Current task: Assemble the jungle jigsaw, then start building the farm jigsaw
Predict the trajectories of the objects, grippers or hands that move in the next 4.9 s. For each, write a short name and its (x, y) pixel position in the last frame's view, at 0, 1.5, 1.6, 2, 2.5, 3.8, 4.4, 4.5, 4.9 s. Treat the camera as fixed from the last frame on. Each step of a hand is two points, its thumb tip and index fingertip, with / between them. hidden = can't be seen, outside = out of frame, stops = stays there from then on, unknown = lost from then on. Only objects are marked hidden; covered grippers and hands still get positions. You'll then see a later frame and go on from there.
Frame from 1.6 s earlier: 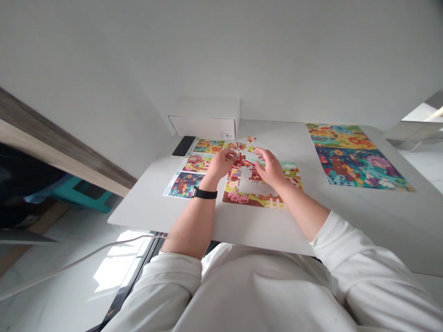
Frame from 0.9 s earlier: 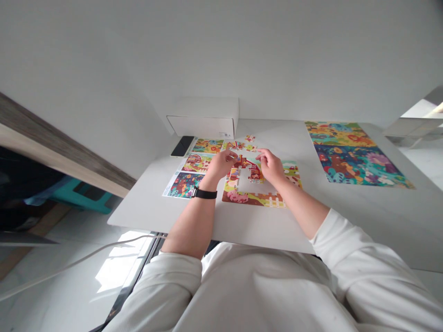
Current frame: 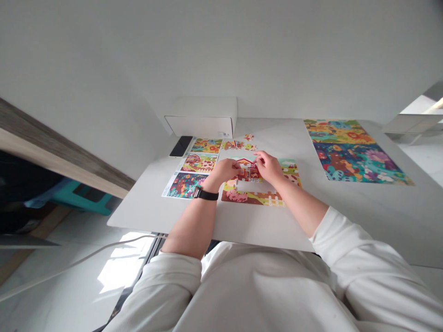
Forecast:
left hand: (240, 172)/(240, 172) (234, 175)/(232, 168) (234, 175)/(232, 168) (234, 175)/(232, 168) (236, 175)/(232, 167) (232, 172)/(232, 168) (230, 156)/(231, 153) stops
right hand: (258, 161)/(251, 155) (246, 180)/(244, 179) (246, 180)/(245, 179) (247, 180)/(244, 178) (249, 181)/(244, 181) (254, 181)/(251, 183) (253, 142)/(253, 140) (252, 142)/(253, 139) (249, 142)/(251, 138)

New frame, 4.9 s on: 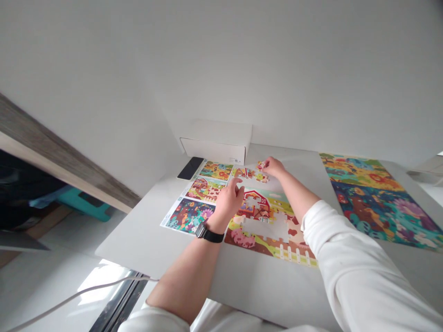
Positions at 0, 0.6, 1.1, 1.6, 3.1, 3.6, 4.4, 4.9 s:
yellow, brown and pink jigsaw piece: (262, 166) (287, 196) (283, 215) (281, 217) stops
left hand: (242, 189)/(242, 183) (259, 197)/(260, 192) (278, 214)/(276, 209) (273, 210)/(272, 208) (269, 218)/(274, 217) (270, 222)/(275, 218) (271, 233)/(283, 223) (272, 236)/(284, 226)
right hand: (262, 170)/(264, 166) (288, 191)/(290, 189) (286, 211)/(285, 208) (286, 222)/(283, 210) (287, 223)/(285, 219) (286, 222)/(282, 219) (285, 224)/(279, 221) (288, 232)/(282, 230)

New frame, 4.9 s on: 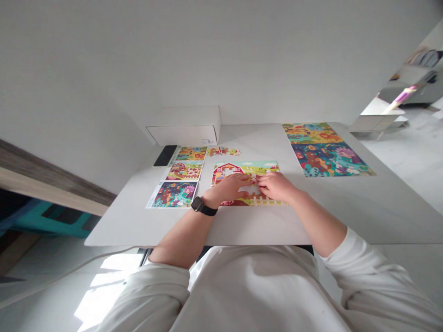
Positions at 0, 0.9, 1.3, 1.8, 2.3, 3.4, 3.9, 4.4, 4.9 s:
lime green and pink jigsaw piece: (234, 152) (234, 152) (234, 152) (232, 152) (236, 151) (246, 169) (247, 171) (251, 183) (250, 186)
right hand: (259, 189)/(256, 190) (258, 192)/(259, 191) (253, 163)/(249, 160) (238, 155)/(237, 152) (241, 151)/(240, 149) (250, 169)/(252, 168) (251, 172)/(250, 169) (255, 185)/(256, 182) (256, 185)/(255, 184)

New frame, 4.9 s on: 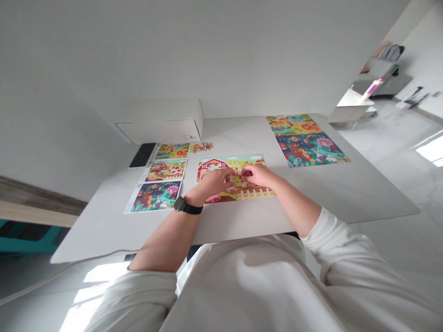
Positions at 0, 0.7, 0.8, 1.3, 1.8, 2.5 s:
left hand: (232, 183)/(235, 177) (232, 187)/(238, 178) (232, 187)/(238, 179) (235, 188)/(235, 183) (233, 190)/(233, 182) (206, 170)/(204, 167)
right hand: (242, 180)/(241, 178) (244, 181)/(241, 178) (244, 181)/(243, 179) (247, 184)/(244, 182) (248, 193)/(245, 187) (240, 199)/(232, 188)

